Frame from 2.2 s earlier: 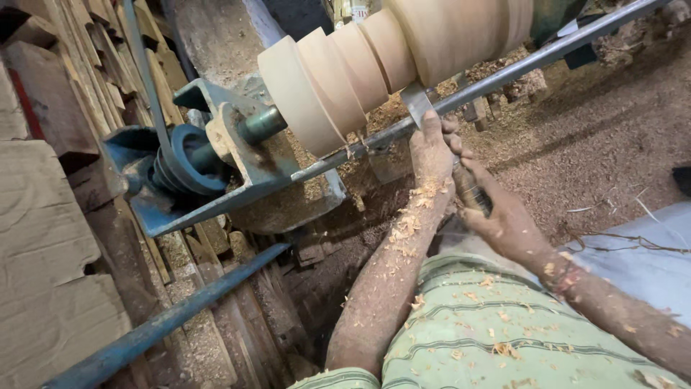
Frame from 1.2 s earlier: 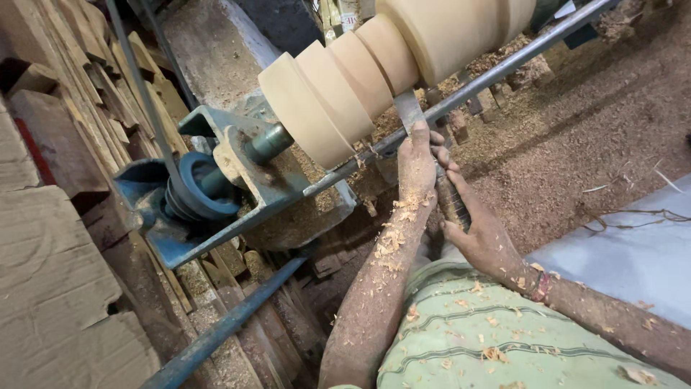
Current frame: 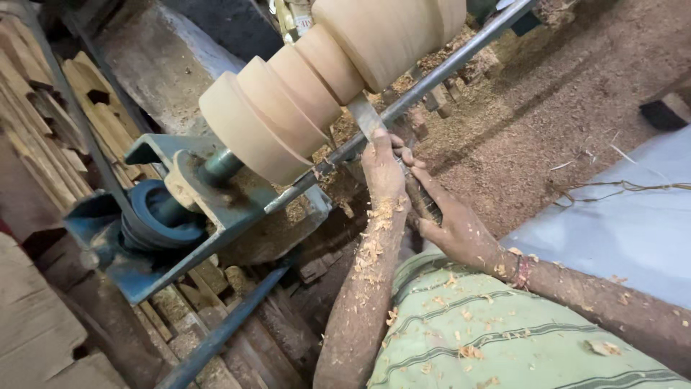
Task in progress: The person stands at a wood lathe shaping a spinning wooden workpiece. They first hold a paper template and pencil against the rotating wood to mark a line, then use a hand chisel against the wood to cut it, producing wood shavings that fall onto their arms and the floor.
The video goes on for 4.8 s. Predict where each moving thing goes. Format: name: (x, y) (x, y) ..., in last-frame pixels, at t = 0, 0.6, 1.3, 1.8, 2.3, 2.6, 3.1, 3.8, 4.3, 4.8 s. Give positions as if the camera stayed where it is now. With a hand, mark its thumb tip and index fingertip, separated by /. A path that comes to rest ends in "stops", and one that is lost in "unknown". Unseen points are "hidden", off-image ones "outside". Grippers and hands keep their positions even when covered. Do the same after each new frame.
flat chisel with wooden handle: (396, 160) (407, 158) (410, 152) (397, 164) (404, 181) (392, 174) (374, 185) (374, 184) (381, 178) (424, 169)
left hand: (377, 130)/(398, 143) (386, 124)/(406, 135) (387, 119)/(409, 132) (377, 128)/(398, 144) (388, 155)/(408, 164) (377, 146)/(392, 154) (359, 156)/(378, 168) (359, 155)/(377, 167) (365, 149)/(383, 161) (405, 146)/(431, 152)
right hand: (424, 223)/(420, 166) (425, 219)/(427, 162) (437, 210)/(430, 152) (420, 227)/(418, 165) (432, 243)/(426, 186) (416, 236)/(411, 177) (395, 250)/(392, 191) (393, 249)/(391, 192) (403, 244)/(400, 186) (455, 239)/(452, 179)

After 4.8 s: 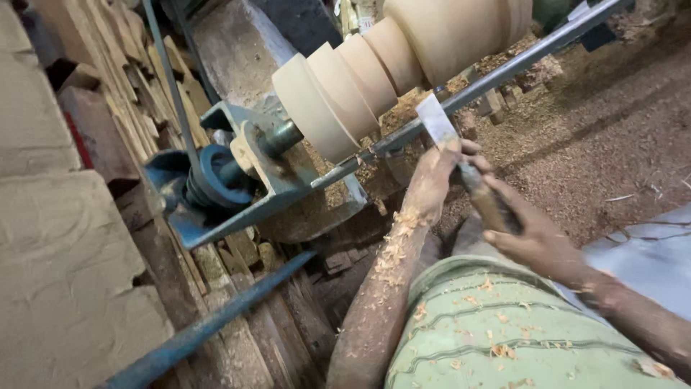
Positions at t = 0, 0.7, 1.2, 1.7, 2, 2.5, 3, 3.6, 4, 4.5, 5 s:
flat chisel with wooden handle: (465, 166) (504, 188) (456, 177) (443, 184) (429, 176) (449, 188) (444, 179) (428, 180) (419, 182) (421, 183) (430, 179)
left hand: (450, 139)/(475, 150) (488, 182)/(499, 183) (441, 149)/(461, 147) (421, 151)/(433, 159) (417, 150)/(430, 155) (449, 159)/(464, 172) (440, 152)/(452, 167) (413, 152)/(431, 164) (407, 154)/(423, 167) (409, 152)/(428, 166) (417, 154)/(427, 163)
right hand: (486, 240)/(492, 181) (543, 246)/(536, 187) (483, 242)/(482, 183) (459, 243)/(469, 189) (441, 234)/(453, 183) (475, 229)/(457, 225) (457, 234)/(468, 194) (442, 241)/(453, 191) (432, 251)/(441, 195) (437, 250)/(441, 190) (443, 239)/(454, 184)

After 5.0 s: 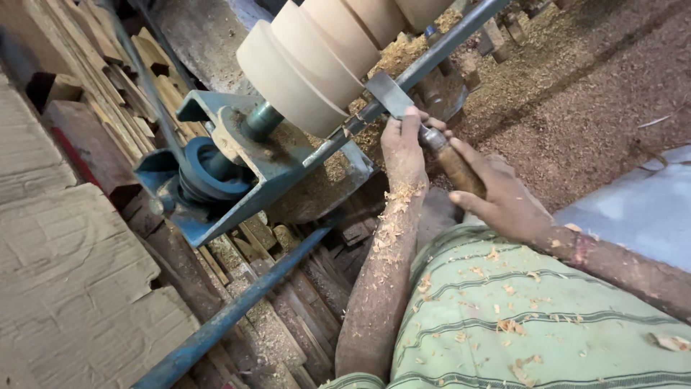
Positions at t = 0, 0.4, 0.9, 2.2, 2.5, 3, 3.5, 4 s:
flat chisel with wooden handle: (428, 134) (421, 135) (423, 128) (433, 114) (439, 111) (429, 118) (430, 116) (432, 112)
left hand: (410, 108)/(424, 116) (402, 109)/(421, 119) (414, 102)/(435, 113) (424, 89)/(445, 101) (427, 86)/(449, 99) (419, 95)/(440, 108) (421, 94)/(443, 107) (425, 90)/(445, 102)
right hand: (449, 196)/(455, 135) (441, 202)/(445, 142) (442, 191)/(447, 133) (463, 177)/(463, 117) (467, 176)/(467, 115) (453, 184)/(458, 127) (456, 179)/(457, 120) (461, 177)/(461, 116)

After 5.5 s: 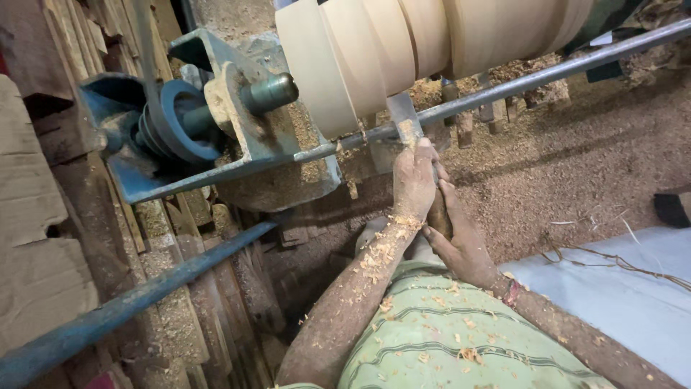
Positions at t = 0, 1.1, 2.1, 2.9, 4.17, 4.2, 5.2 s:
flat chisel with wooden handle: (423, 164) (433, 160) (446, 156) (427, 162) (455, 151) (456, 151) (451, 163)
left hand: (425, 142)/(436, 161) (433, 138)/(445, 156) (446, 134)/(457, 152) (429, 142)/(440, 158) (458, 127)/(469, 146) (459, 125)/(470, 145) (446, 127)/(458, 148)
right hand: (427, 230)/(446, 179) (436, 228)/(453, 178) (454, 224)/(471, 171) (432, 231)/(449, 180) (465, 219)/(480, 161) (465, 217)/(482, 159) (446, 236)/(472, 176)

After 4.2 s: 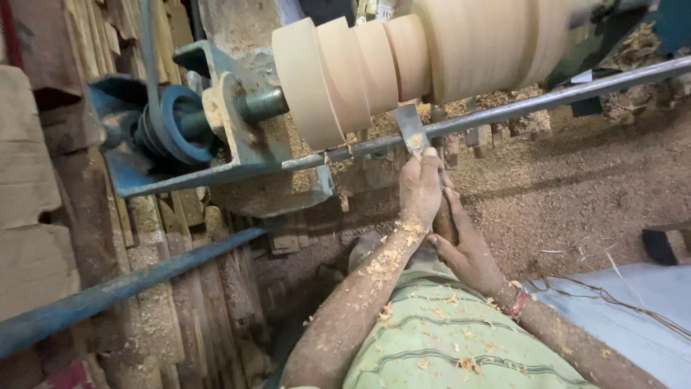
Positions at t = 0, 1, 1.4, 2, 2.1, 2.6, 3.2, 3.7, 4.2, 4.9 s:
flat chisel with wooden handle: (428, 174) (422, 184) (414, 185) (439, 175) (442, 177) (430, 177) (407, 181) (408, 183) (434, 178) (446, 174)
left hand: (432, 151)/(442, 169) (420, 152)/(430, 171) (413, 152)/(422, 172) (435, 144)/(445, 164) (436, 143)/(447, 159) (427, 144)/(437, 166) (409, 152)/(419, 174) (408, 153)/(417, 173) (431, 146)/(443, 165) (440, 147)/(451, 154)
right hand: (433, 237)/(450, 183) (413, 252)/(440, 198) (405, 253)/(433, 199) (439, 247)/(458, 190) (446, 248)/(464, 190) (423, 249)/(449, 194) (398, 251)/(424, 199) (395, 250)/(426, 204) (433, 246)/(455, 189) (453, 242)/(470, 189)

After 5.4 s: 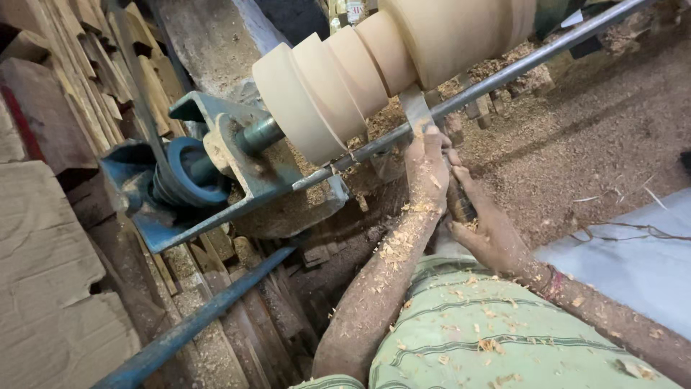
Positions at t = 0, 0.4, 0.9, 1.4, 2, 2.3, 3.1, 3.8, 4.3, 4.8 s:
flat chisel with wooden handle: (439, 156) (428, 162) (415, 166) (441, 157) (458, 151) (448, 155) (525, 192) (541, 48) (542, 48) hidden
gouge with blue-collared handle: hidden hidden hidden hidden hidden hidden hidden hidden (432, 94) (487, 197)
left hand: (433, 128)/(448, 146) (420, 135)/(435, 153) (412, 143)/(423, 160) (431, 130)/(446, 147) (445, 119)/(461, 123) (439, 128)/(452, 138) (413, 234)/(417, 240) (363, 290)/(364, 296) (360, 271)/(361, 271) (401, 244)/(399, 245)
right hand: (452, 230)/(462, 170) (435, 237)/(447, 176) (412, 241)/(431, 183) (443, 225)/(459, 169) (481, 212)/(477, 154) (470, 222)/(472, 162) (527, 242)/(536, 209) (525, 46)/(525, 28) (427, 99)/(430, 81) (489, 234)/(496, 211)

